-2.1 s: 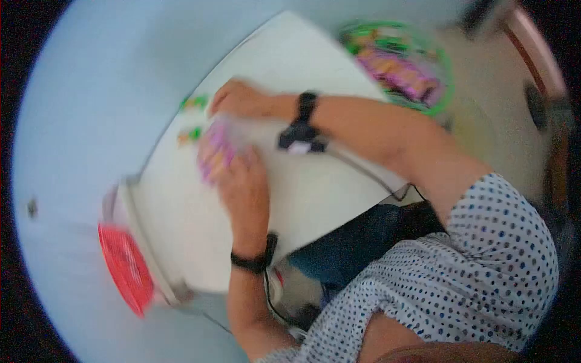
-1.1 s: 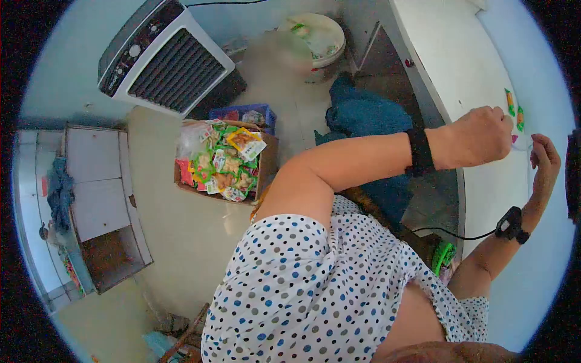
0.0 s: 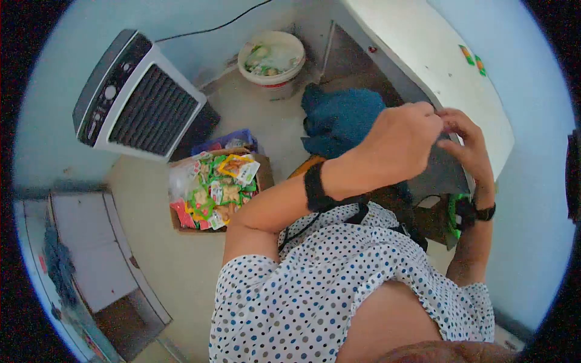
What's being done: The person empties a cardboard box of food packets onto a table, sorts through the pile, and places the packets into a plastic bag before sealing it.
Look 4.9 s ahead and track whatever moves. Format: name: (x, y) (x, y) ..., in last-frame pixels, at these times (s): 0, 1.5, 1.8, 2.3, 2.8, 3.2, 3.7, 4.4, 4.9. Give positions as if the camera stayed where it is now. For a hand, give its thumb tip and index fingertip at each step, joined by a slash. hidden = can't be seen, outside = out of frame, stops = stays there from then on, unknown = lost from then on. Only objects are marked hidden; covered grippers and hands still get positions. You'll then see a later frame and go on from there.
clear bag of purple snack packs: hidden (430, 70) (427, 67) (481, 72) (518, 177) (503, 182) (499, 175) hidden hidden
left hand: (430, 138)/(431, 133) (433, 49)/(431, 48) (435, 47)/(431, 47) (440, 22)/(438, 32) (439, 29)/(428, 32) (433, 25)/(423, 27) (431, 27)/(422, 30) (432, 34)/(423, 37) outside/(387, 0)
right hand: (441, 143)/(442, 114) (453, 62)/(446, 54) (456, 55)/(450, 59) (503, 55)/(498, 62) (525, 166)/(524, 164) (519, 175)/(523, 184) (499, 169)/(504, 171) (510, 121)/(513, 125) (464, 14)/(474, 20)

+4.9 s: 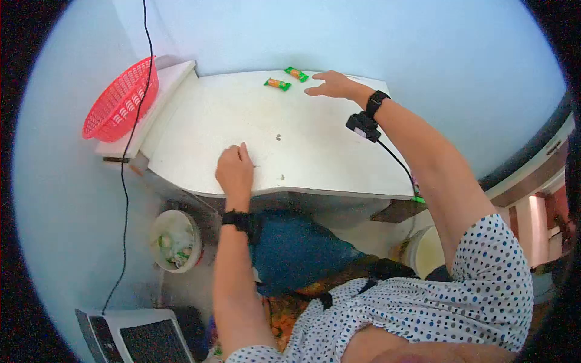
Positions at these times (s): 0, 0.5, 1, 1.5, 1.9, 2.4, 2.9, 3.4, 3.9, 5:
small green and orange snack packet: (277, 84) (311, 75) (363, 91) (440, 167) hidden hidden hidden (391, 132) hidden hidden
small green and orange snack packet: (296, 74) (323, 66) (370, 83) hidden hidden hidden hidden hidden hidden hidden
left hand: (240, 146)/(238, 157) (267, 165)/(266, 179) (255, 170)/(254, 177) (226, 199)/(223, 201) (208, 196)/(204, 197) (204, 195)/(201, 198) (204, 191)/(201, 195) (202, 190)/(200, 194) (201, 192)/(200, 195) (215, 183)/(215, 186)
right hand: (305, 93)/(314, 78) (305, 78)/(328, 78) (369, 128)/(382, 128) (439, 169)/(448, 160) (430, 169)/(430, 167) (425, 174)/(426, 172) (421, 165)/(421, 160) (394, 135)/(393, 129) (392, 122)/(393, 118) (405, 100)/(408, 95)

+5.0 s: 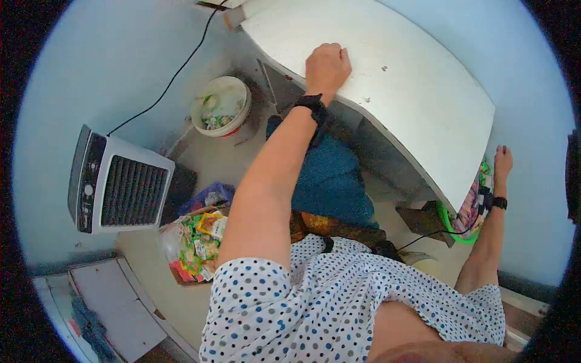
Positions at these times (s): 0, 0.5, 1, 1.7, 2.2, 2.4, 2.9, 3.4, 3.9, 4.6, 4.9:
left hand: (345, 50)/(338, 55) (352, 82)/(345, 62) (216, 203)/(206, 196) (220, 230)/(218, 232) (234, 281)/(240, 282) (247, 274)/(246, 272) (238, 272)/(241, 271) (243, 267)/(242, 265) (237, 266)/(237, 265) (163, 319)/(119, 337) (187, 312)/(115, 355)
right hand: (497, 144)/(501, 144) (392, 135)/(404, 101) (412, 117)/(412, 95) (405, 128)/(408, 112) (400, 128)/(399, 106) (398, 128)/(396, 103) (403, 118)/(395, 95) (392, 102)/(398, 91) (399, 100)/(403, 84) unknown

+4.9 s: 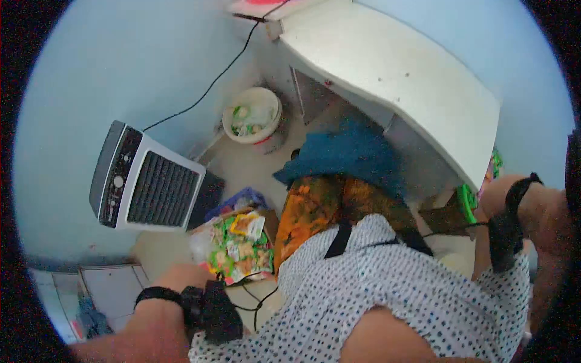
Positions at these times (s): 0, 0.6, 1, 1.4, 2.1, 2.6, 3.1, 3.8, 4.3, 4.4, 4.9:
cardboard box of food packets: (236, 245) (236, 245) (236, 245) (236, 245) (236, 245) (236, 245) (236, 245) (236, 245) (236, 245) (233, 252) (234, 257)
dark blue towel: (345, 156) (345, 156) (345, 156) (345, 156) (345, 156) (353, 166) (345, 182) (330, 186) (316, 199) (315, 198) (317, 188)
left hand: (152, 165)/(83, 126) (197, 77)/(142, 4) (199, 49)/outside (234, 36)/outside (306, 174)/(305, 150) (291, 184)/(298, 163) (318, 223)/(320, 203) (253, 235)/(251, 239) (245, 277)/(227, 278) (244, 289)/(226, 295) (252, 289)/(251, 290)

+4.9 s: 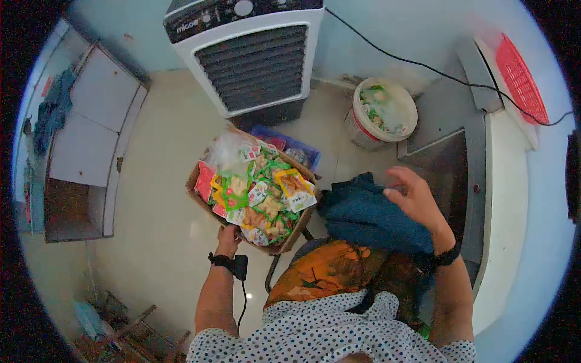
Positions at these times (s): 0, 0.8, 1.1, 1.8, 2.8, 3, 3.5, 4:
cardboard box of food packets: (254, 189) (251, 180) (253, 180) (243, 182) (246, 179) (253, 166) (259, 151) (275, 144)
yellow and white food packet: (295, 189) (294, 186) (296, 187) (297, 184) (299, 189) (296, 186) (299, 193) (304, 226)
left hand: (234, 226)/(231, 223) (238, 215)/(235, 212) (239, 216)/(236, 216) (238, 217)/(232, 214) (239, 214)/(235, 214) (236, 201)/(233, 200) (225, 173)/(224, 172) (184, 149)/(189, 146)
right hand: (392, 193)/(393, 173) (521, 299)/(526, 286) unknown

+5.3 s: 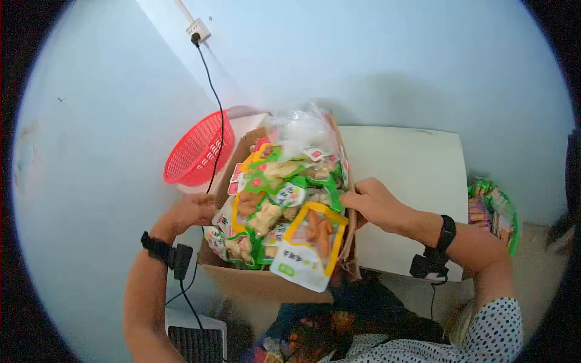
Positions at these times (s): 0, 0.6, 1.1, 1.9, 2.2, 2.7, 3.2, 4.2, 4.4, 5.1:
cardboard box of food packets: (280, 204) (304, 177) (299, 175) (262, 169) (260, 170) (262, 157) (254, 154) stops
yellow and white food packet: (310, 245) (347, 199) (334, 207) hidden hidden hidden hidden (344, 233) (348, 211) (353, 179)
left hand: (218, 208)/(222, 205) (235, 203)/(246, 200) (231, 184)/(233, 177) (215, 154)/(216, 149) (220, 153)/(219, 149) (322, 236)/(288, 216) (326, 223)/(289, 200) (328, 220)/(300, 202) (320, 219)/(284, 198) (296, 199)/(258, 188)
right hand: (344, 198)/(345, 209) (361, 136)/(364, 149) (358, 164)/(348, 160) (301, 176)/(298, 169) (311, 185)/(312, 177) (314, 182)/(313, 174) (330, 190)/(327, 186) (351, 254)/(333, 219) (355, 230)/(339, 197) (349, 178)/(355, 143)

